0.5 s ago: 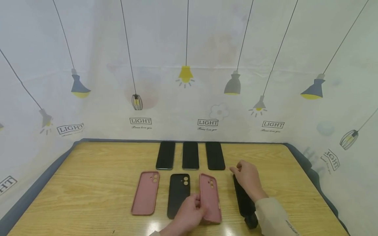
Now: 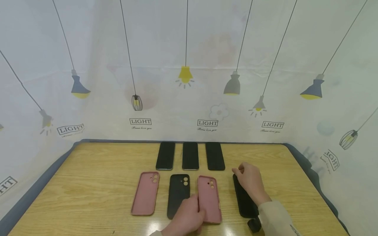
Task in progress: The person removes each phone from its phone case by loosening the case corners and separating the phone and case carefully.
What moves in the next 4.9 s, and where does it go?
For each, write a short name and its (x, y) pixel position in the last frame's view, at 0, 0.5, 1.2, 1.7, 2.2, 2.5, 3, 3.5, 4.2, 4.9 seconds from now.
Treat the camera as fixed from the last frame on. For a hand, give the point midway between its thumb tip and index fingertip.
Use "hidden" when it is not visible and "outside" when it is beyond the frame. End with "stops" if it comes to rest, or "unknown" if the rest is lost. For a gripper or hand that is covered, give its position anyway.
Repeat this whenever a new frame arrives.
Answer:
pink phone case: (210, 199) (212, 198) (209, 190) stops
black smartphone: (244, 197) (244, 197) (244, 197) (244, 197) (244, 197) (244, 197) (237, 189) (232, 186) (219, 182) (212, 175)
black phone case: (244, 197) (244, 197) (244, 197) (244, 197) (244, 197) (244, 197) (246, 194) (245, 192) (240, 188) (228, 183)
left hand: (204, 200) (201, 193) (203, 193) (204, 188) (216, 192) (221, 193) (222, 192) (222, 192) (219, 193) (217, 193)
right hand: (234, 167) (236, 168) (239, 169) (245, 173) (247, 181) (246, 181) (245, 182) (245, 179) (244, 173) (234, 168)

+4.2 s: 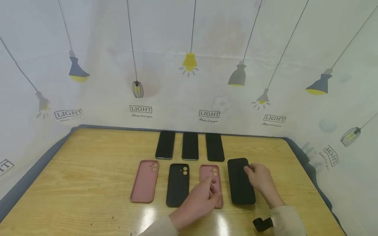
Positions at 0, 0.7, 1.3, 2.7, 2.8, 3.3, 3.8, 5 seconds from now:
black smartphone: (241, 181) (230, 176) (217, 177) (216, 179) (215, 179) (215, 179) (217, 179) (218, 182)
black phone case: (241, 181) (230, 176) (217, 177) (216, 179) (215, 179) (215, 179) (217, 179) (218, 182)
left hand: (219, 184) (217, 184) (212, 182) (208, 183) (208, 183) (208, 182) (209, 184) (209, 186)
right hand: (243, 166) (235, 160) (224, 160) (222, 155) (222, 154) (225, 154) stops

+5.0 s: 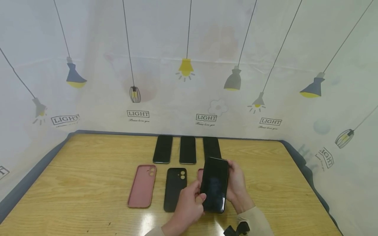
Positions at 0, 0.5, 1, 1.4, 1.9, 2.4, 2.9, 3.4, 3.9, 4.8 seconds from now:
black smartphone: (214, 185) (207, 176) (196, 169) (192, 165) stops
black phone case: (214, 185) (207, 176) (196, 169) (192, 165) (192, 163) (193, 163) (193, 164) (192, 163) (191, 164) (188, 164)
left hand: (206, 190) (199, 180) (191, 174) (188, 170) stops
right hand: (221, 160) (214, 156) (206, 171) (201, 175) (201, 172) (203, 172) (202, 173) (201, 172) (206, 176) (203, 174)

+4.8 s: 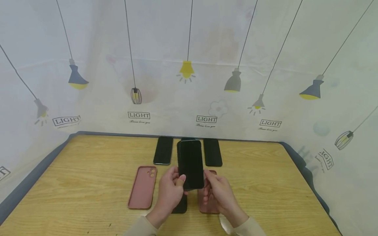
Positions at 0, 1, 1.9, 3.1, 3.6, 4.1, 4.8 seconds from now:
black smartphone: (192, 165) (192, 164) (204, 159) (228, 155) (233, 156) (236, 156) (237, 157)
black phone case: (189, 165) (186, 166) (188, 168) (202, 174) (207, 178) (214, 184) (221, 190)
left hand: (186, 171) (187, 171) (189, 171) (197, 178) (202, 182) (209, 187) (216, 193)
right hand: (204, 175) (199, 175) (212, 169) (235, 163) (240, 165) (242, 164) (244, 163)

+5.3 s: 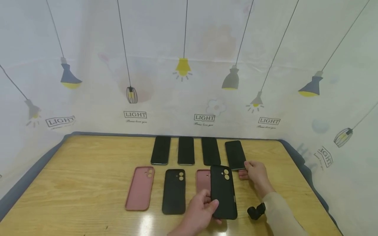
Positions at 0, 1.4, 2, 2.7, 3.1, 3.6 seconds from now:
black phone case: (223, 192) (226, 195) (229, 196) (234, 199) (235, 198) (236, 194)
left hand: (218, 195) (220, 197) (223, 197) (232, 201) (234, 205) (230, 200)
right hand: (243, 161) (241, 161) (243, 158) (239, 155) (237, 155) (234, 157)

